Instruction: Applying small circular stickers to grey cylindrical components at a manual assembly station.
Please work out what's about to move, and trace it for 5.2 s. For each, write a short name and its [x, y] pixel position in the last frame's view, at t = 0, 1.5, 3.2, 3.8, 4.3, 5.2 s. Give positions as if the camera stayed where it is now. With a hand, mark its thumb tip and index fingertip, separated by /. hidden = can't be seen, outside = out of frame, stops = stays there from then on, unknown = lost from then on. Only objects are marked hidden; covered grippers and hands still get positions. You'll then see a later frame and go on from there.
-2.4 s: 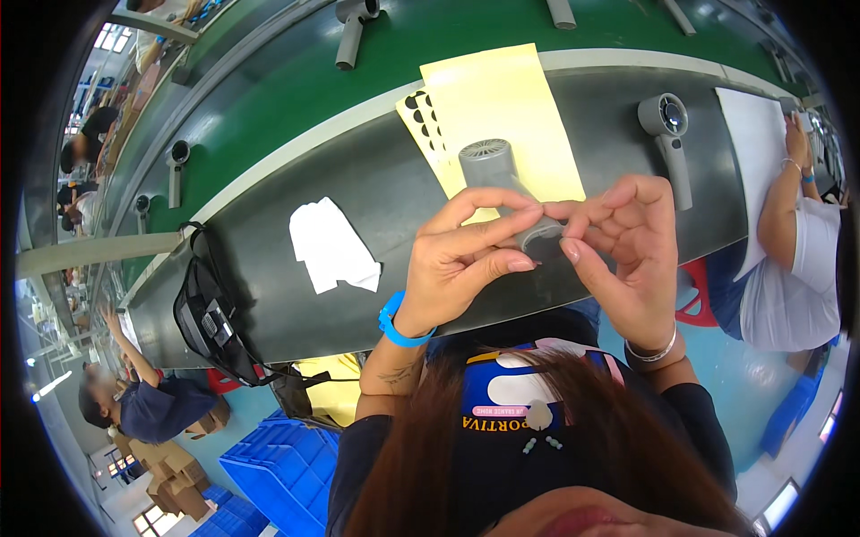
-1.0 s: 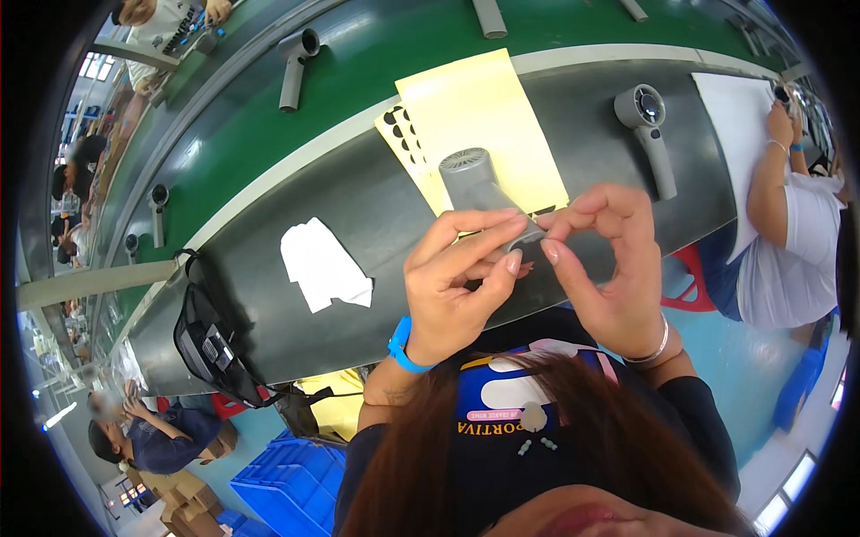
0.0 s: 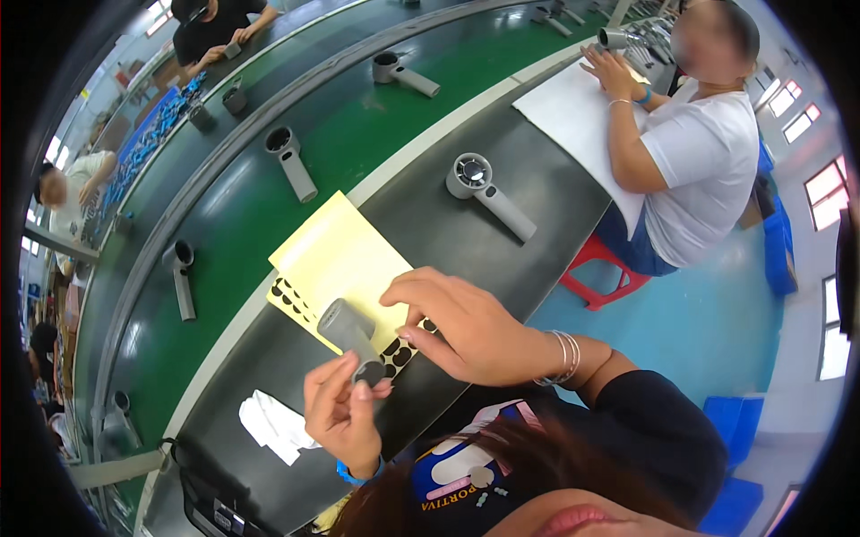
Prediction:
grey handheld fan: [353, 342] [342, 349] [342, 355] [354, 355] [342, 299] [245, 190]
grey handheld fan: [551, 20] [551, 20] [551, 20] [551, 20] [551, 20] [290, 141]
left hand: [360, 382]/[348, 359] [338, 387]/[339, 372] [344, 391]/[352, 378] [372, 400]/[389, 375] [407, 399]/[399, 363] [215, 284]/[188, 279]
right hand: [414, 337]/[389, 303] [362, 378]/[339, 363] [366, 379]/[343, 365] [364, 344]/[341, 349] [361, 311]/[340, 303] [309, 152]/[309, 123]

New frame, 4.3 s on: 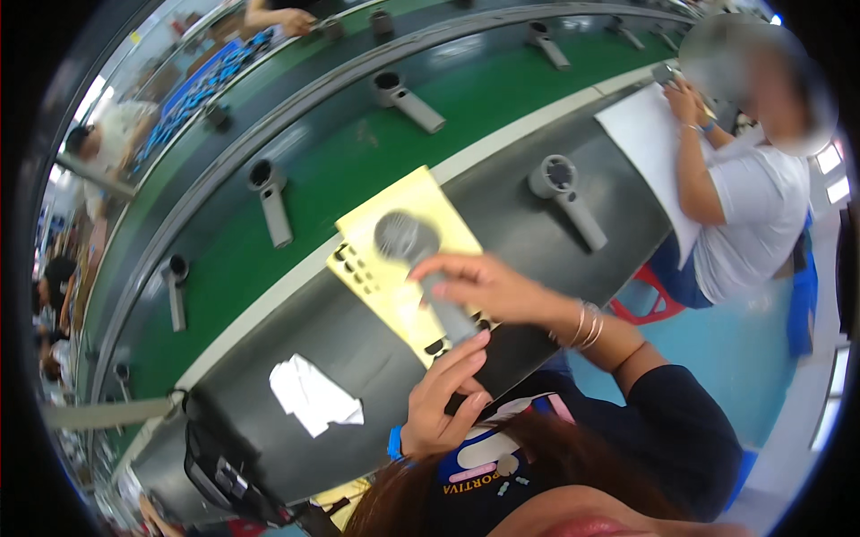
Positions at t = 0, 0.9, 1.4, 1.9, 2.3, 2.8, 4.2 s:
grey handheld fan: [430, 275] [324, 145] stops
grey handheld fan: [407, 101] [407, 101] [280, 206] [483, 206] [492, 213] [527, 211] [544, 203]
grey handheld fan: [547, 44] [376, 104] [456, 101] [592, 167] [604, 174] stops
grey handheld fan: [567, 199] [567, 199] [567, 199] [567, 199] [566, 192] [572, 172] [571, 171]
left hand: [474, 390]/[476, 351] [260, 242]/[230, 232] [285, 213]/[293, 215] [518, 212]/[500, 216] [518, 212]/[504, 217] [550, 213]/[539, 210] [539, 504]/[574, 504]
right hand: [435, 292]/[412, 280] [382, 124]/[386, 95] [483, 126]/[466, 116] [595, 195]/[606, 176] [567, 228]/[578, 195] [583, 216]/[585, 194] [542, 132]/[539, 116]

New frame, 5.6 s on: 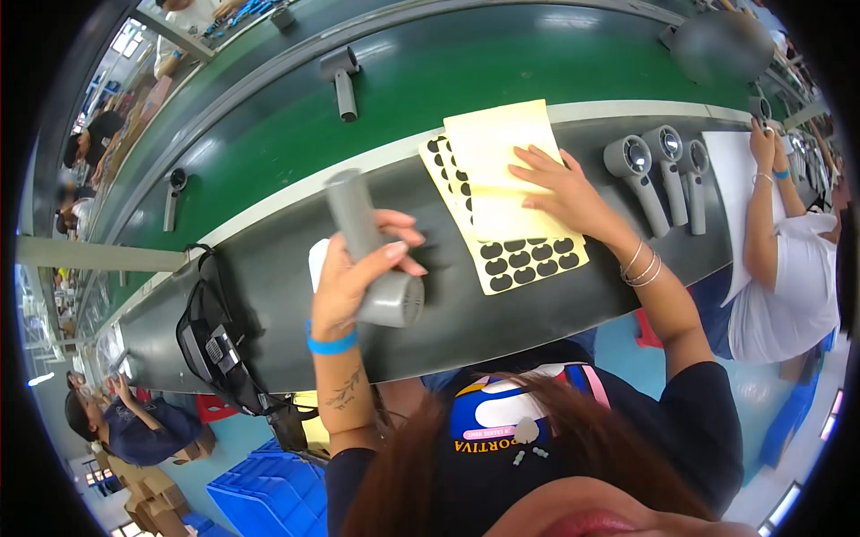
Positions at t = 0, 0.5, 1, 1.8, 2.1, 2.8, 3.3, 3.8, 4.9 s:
grey handheld fan: [370, 252] [425, 228] [307, 478] [240, 448] [325, 255] [463, 215] [476, 233] [477, 230] [509, 219]
empty yellow backing sheet: [508, 172] [415, 215] [272, 455] hidden hidden hidden hidden hidden hidden
yellow sheet of black stickers: [528, 256] [528, 256] [498, 223] [503, 191] [506, 185] [516, 236] [513, 238] [523, 250] [521, 236]
left hand: [396, 242]/[402, 216] [416, 277]/[404, 242] [286, 481]/[286, 473] [225, 481]/[210, 454] [301, 322]/[318, 277] [472, 177]/[490, 170] [486, 176]/[498, 168] [499, 180]/[504, 169] [515, 218]/[503, 188]
right hand: [526, 209]/[509, 168] [470, 245]/[449, 201] [507, 198]/[485, 173] [527, 130]/[527, 117] [518, 124]/[523, 113] [524, 157]/[525, 146] [547, 158]/[550, 152] [521, 162]/[522, 152] [558, 205]/[580, 159]

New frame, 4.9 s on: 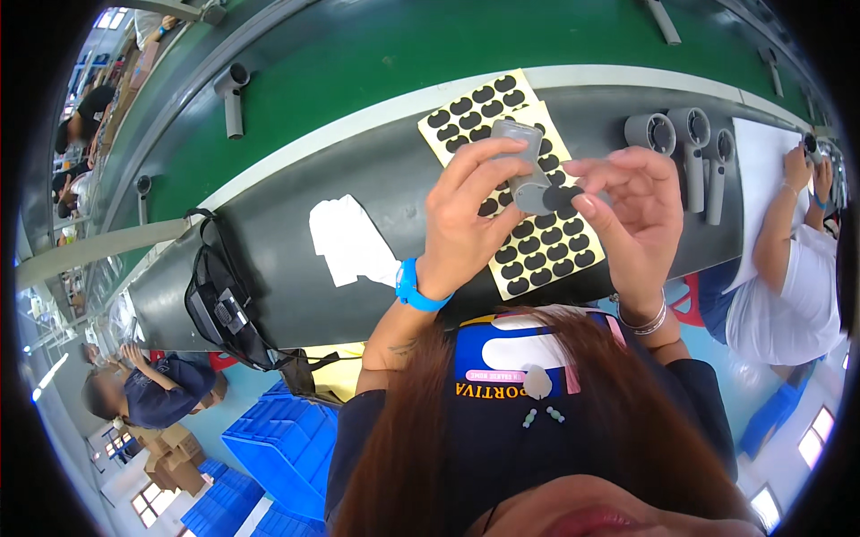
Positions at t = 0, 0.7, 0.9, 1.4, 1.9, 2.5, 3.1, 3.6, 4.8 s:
grey handheld fan: [523, 166] [533, 174] [536, 167] [535, 170] [538, 169] [544, 168] [554, 160] [540, 168] outside
left hand: [530, 199]/[520, 171] [533, 230]/[549, 171] [540, 233]/[553, 169] [540, 229]/[552, 172] [544, 227]/[552, 171] [539, 225]/[552, 176] [547, 226]/[560, 180] [529, 208]/[537, 164] [499, 177]/[496, 142]
right hand: [577, 204]/[609, 159] [571, 218]/[597, 182] [575, 215]/[603, 184] [574, 216]/[603, 185] [573, 217]/[606, 185] [575, 216]/[605, 185] [583, 213]/[609, 179] [571, 194]/[566, 134] [498, 24]/[481, 4]

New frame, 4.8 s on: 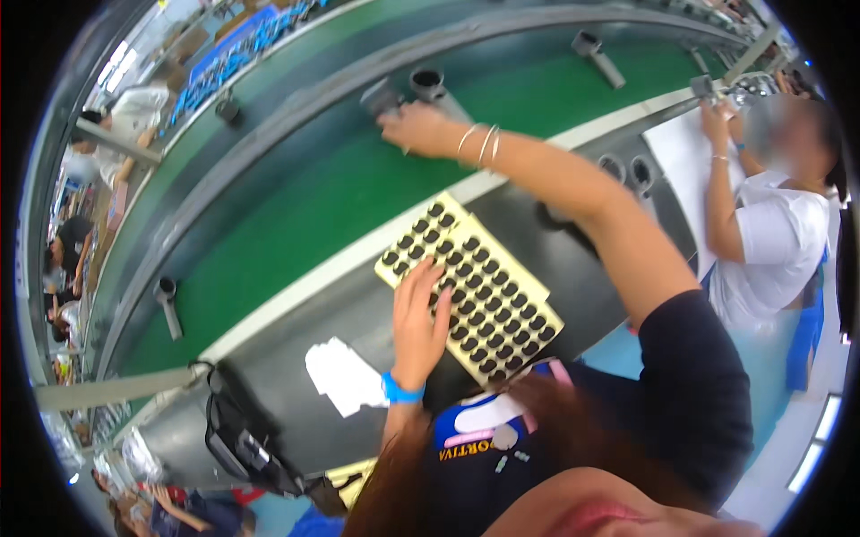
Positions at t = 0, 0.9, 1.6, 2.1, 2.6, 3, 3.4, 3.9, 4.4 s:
grey handheld fan: [390, 110] [313, 191] stops
grey handheld fan: [438, 95] [438, 95] [438, 95] [368, 144] [388, 321] [390, 390] [392, 377] [418, 347] [416, 341]
left hand: [447, 294]/[434, 267] [473, 286]/[440, 249] [475, 288]/[441, 249] [477, 290]/[443, 252] [439, 280]/[409, 252] [465, 309]/[449, 287] [458, 310]/[450, 280] [474, 322]/[468, 284] [471, 318]/[468, 285]
right hand: [412, 145]/[393, 132] [468, 256]/[469, 244] [468, 250]/[470, 244] [402, 159]/[414, 119] [485, 259]/[475, 243] [482, 312]/[474, 264] [513, 289]/[515, 273] [503, 302]/[516, 256] [503, 302]/[515, 257]

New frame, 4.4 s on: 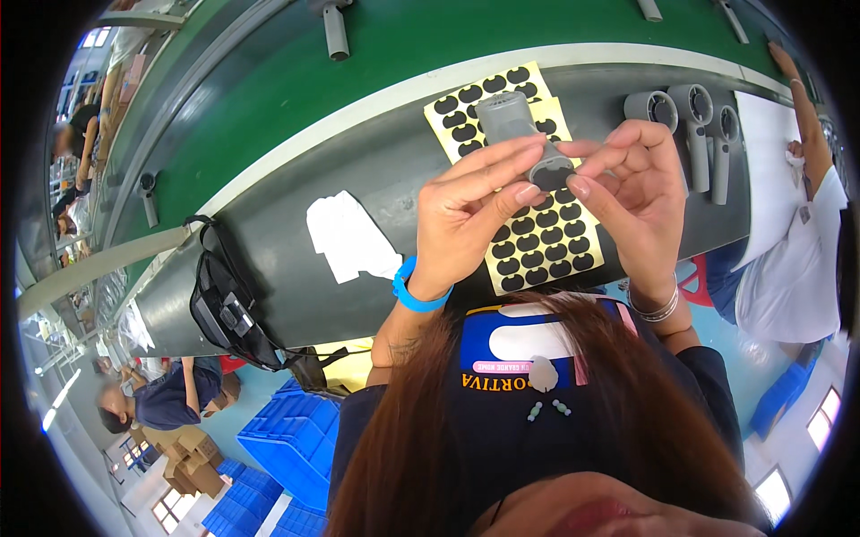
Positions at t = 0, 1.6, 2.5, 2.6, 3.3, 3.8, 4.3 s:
grey handheld fan: [523, 140] [533, 139] [546, 140] [545, 140] [540, 140] [487, 138] outside
right hand: [576, 183]/[606, 135] [578, 187]/[612, 145] [577, 192]/[609, 150] [579, 192]/[610, 145] [588, 184]/[617, 136] [525, 167]/[494, 121] [466, 9]/outside

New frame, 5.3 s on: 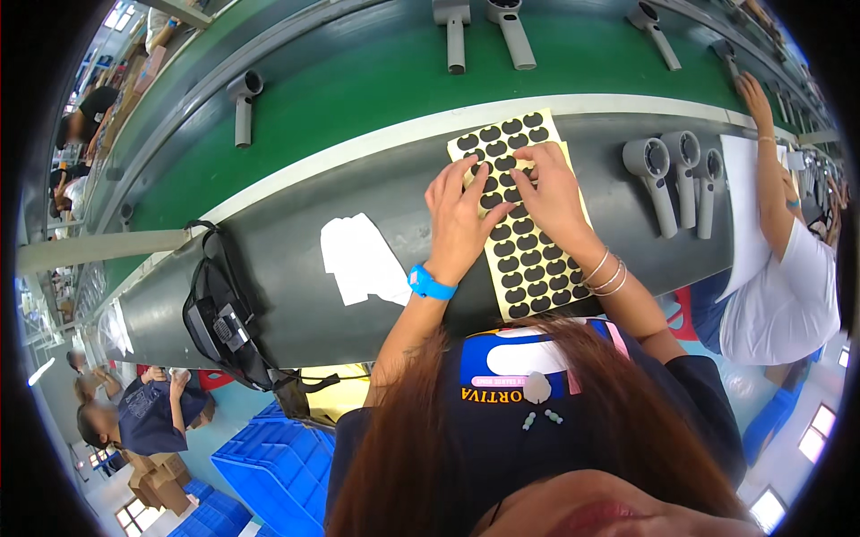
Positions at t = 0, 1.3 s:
left hand: [506, 208]/[486, 170] [486, 214]/[467, 164]
right hand: [518, 172]/[521, 158] [564, 191]/[554, 139]

